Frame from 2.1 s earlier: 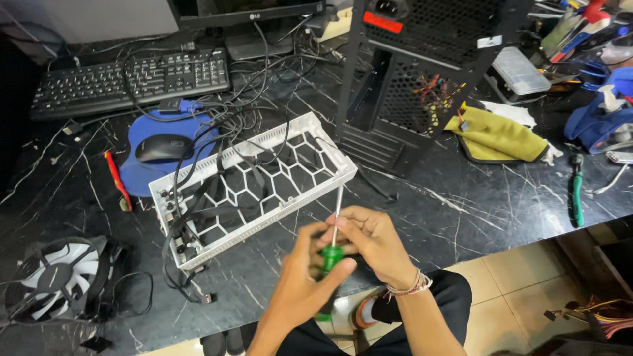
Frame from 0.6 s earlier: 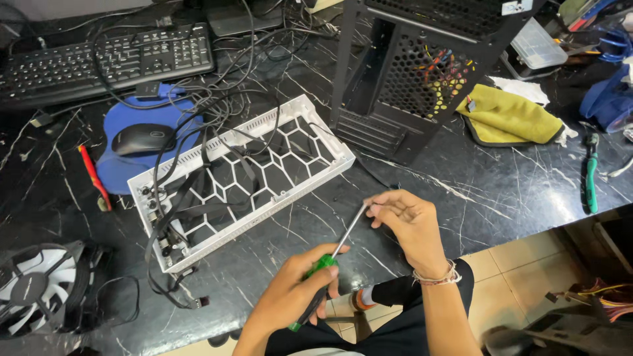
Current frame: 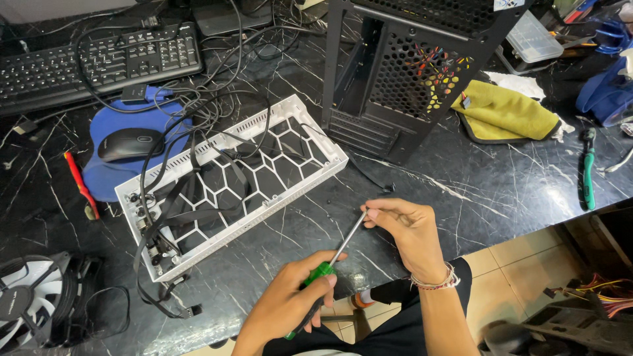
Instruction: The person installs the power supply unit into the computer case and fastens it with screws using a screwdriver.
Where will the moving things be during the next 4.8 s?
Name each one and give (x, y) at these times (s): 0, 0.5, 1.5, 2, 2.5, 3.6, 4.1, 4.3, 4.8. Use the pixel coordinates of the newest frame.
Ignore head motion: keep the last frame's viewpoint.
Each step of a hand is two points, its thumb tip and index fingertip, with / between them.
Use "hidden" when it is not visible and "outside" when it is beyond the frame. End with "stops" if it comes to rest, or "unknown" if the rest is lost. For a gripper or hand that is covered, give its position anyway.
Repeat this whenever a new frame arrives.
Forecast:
green and black screwdriver: (324, 271) (324, 273) (311, 254) (270, 134) (297, 99) (300, 83) (293, 83) (299, 83) (301, 78)
small screw: (367, 210) (367, 210) (359, 178) (311, 23) outside outside stops
left hand: (332, 277)/(349, 258) (332, 280)/(350, 258) (317, 261)/(338, 252) (276, 143)/(256, 170) (300, 112)/(274, 129) (304, 96)/(291, 118) (311, 92)/(290, 72) (317, 98)/(294, 80) (311, 105)/(281, 76)
right hand: (370, 213)/(365, 204) (370, 215)/(367, 207) (375, 199)/(361, 177) (545, 32)/(591, 12) (464, 7)/outside (461, 29)/(513, 22) (463, 29)/(501, 14) (459, 27)/(545, 20) (471, 19)/outside

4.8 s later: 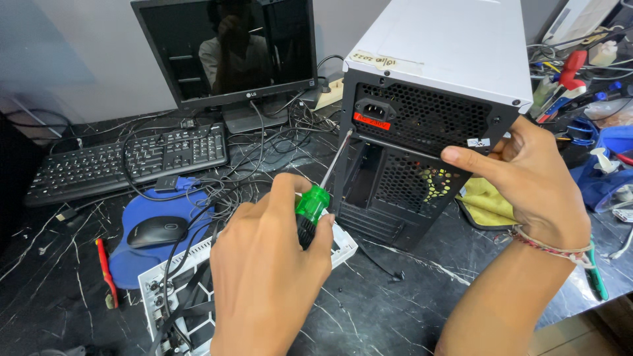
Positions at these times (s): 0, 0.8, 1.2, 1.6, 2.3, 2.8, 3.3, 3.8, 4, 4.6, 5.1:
green and black screwdriver: (315, 199) (309, 194) (306, 191) (302, 191) (311, 190) (319, 192) (317, 194) (319, 194) (313, 193) (317, 190) (316, 188)
left hand: (324, 220)/(300, 197) (315, 211)/(302, 198) (314, 216)/(304, 187) (299, 212)/(281, 198) (311, 222)/(293, 198) (320, 222)/(306, 196) (351, 218)/(300, 187) (346, 215)/(305, 200) (310, 223)/(295, 202) (311, 227)/(311, 188) (316, 231)/(310, 197)
right hand: (449, 151)/(466, 129) (455, 163)/(472, 144) (455, 162)/(473, 102) (455, 162)/(475, 100) (455, 162)/(477, 92) (455, 161)/(475, 95) (456, 161)/(476, 95) (456, 161)/(477, 90) (456, 161)/(477, 90) (456, 160)/(478, 90) (456, 161)/(475, 95)

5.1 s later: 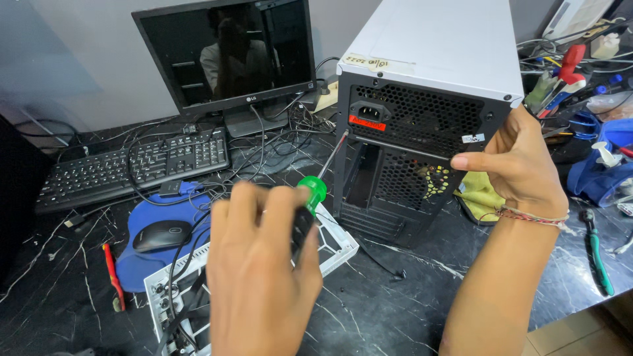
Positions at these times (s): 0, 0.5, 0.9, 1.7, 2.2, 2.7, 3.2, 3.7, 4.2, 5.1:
green and black screwdriver: (312, 189) (312, 194) (313, 194) (312, 194) (312, 193) (311, 195) (319, 197) (343, 228) (377, 276) (301, 290)
left hand: (313, 231)/(306, 198) (315, 216)/(298, 210) (304, 233)/(306, 200) (336, 222)/(304, 184) (304, 235)/(297, 207) (316, 223)/(298, 210) (319, 248)/(314, 207) (339, 269)/(326, 234) (372, 315)/(361, 273) (278, 311)/(290, 287)
right hand: (452, 159)/(469, 93) (451, 159)/(469, 93) (451, 160)/(471, 90) (452, 158)/(473, 88) (451, 160)/(467, 98) (449, 159)/(464, 94) (450, 160)/(466, 92) (463, 160)/(485, 76) (496, 200)/(486, 183) (341, 294)/(339, 290)

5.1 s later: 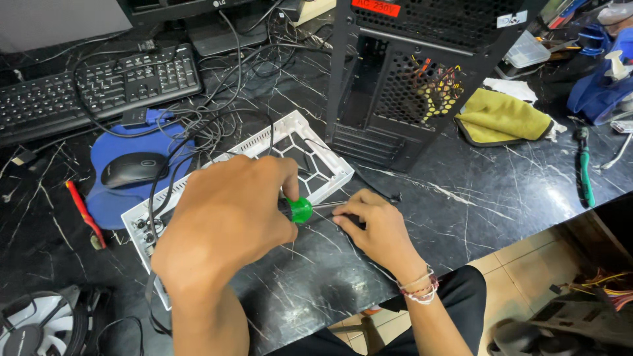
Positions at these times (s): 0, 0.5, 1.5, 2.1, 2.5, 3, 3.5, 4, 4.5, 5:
green and black screwdriver: (300, 211) (323, 211) (370, 197) (432, 147) (409, 134) (400, 133) (402, 125) (394, 132) (403, 123) (404, 118)
small screw: hidden (378, 204) (424, 189) (526, 104) (506, 89) (497, 82) (497, 70) (498, 65) (499, 59) (501, 52)
left hand: (276, 232)/(288, 209) (295, 234)/(302, 210) (341, 226)/(344, 206) (388, 179)/(405, 163) (381, 161)/(383, 161) (368, 162)/(376, 156) (369, 167)/(375, 146) (367, 170)/(366, 145) (379, 157)/(372, 132) (380, 153)/(373, 129)
right hand: (337, 218)/(335, 215) (382, 203)/(375, 198) (426, 192)/(418, 187) (529, 122)/(517, 99) (517, 91)/(502, 84) (501, 92)/(489, 69) (499, 74)/(492, 65) (532, 48)/(548, 35) (468, 91)/(480, 34) (471, 94)/(469, 30)

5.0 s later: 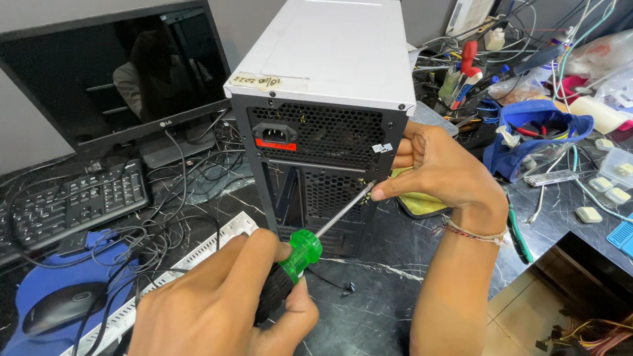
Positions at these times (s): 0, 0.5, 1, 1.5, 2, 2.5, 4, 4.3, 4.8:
green and black screwdriver: (305, 248) (308, 243) (313, 241) (329, 251) (329, 251) (355, 256) (406, 272) (390, 278) (388, 277)
small screw: (372, 184) (372, 177) (375, 175) (381, 175) (381, 175) (388, 173) (399, 177) (393, 177) (395, 180)
left hand: (287, 285)/(275, 265) (290, 281)/(279, 263) (293, 276)/(285, 269) (319, 292)/(315, 269) (317, 291)/(313, 269) (347, 260)/(365, 279) outside/(423, 323) outside/(418, 346) outside
right hand: (374, 200)/(363, 147) (374, 200)/(364, 148) (375, 202)/(364, 147) (375, 199)/(363, 144) (377, 199)/(362, 140) (377, 200)/(364, 138) (373, 196)/(369, 142) (373, 196)/(385, 152) (376, 196)/(375, 150)

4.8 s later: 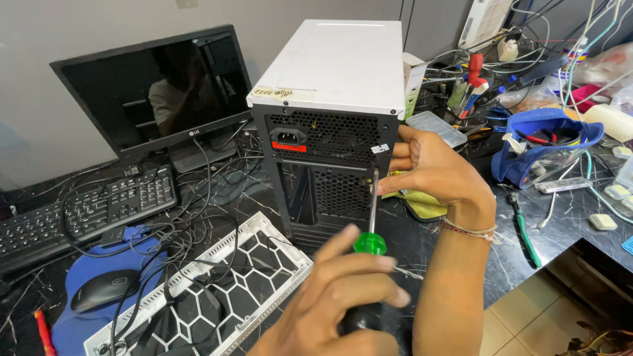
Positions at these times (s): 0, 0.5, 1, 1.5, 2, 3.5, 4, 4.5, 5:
green and black screwdriver: (370, 247) (375, 252) (365, 256) (364, 268) (359, 261) (353, 259) (354, 253) (353, 253) (325, 259)
small screw: (376, 170) (375, 176) (373, 183) (366, 191) (364, 190) (365, 188) (366, 183) stops
left hand: (396, 331)/(398, 349) outside/(394, 355) outside outside outside (359, 343)/(363, 355) (362, 324)/(337, 323) (344, 317)/(338, 319) (364, 346)/(319, 304)
right hand: (375, 194)/(375, 154) (398, 197)/(426, 121) (391, 307)/(371, 274) (386, 320)/(378, 295) (379, 301)/(377, 295) (361, 306)/(348, 281) (352, 304)/(346, 283) (352, 299)/(352, 285) (332, 325)/(316, 301)

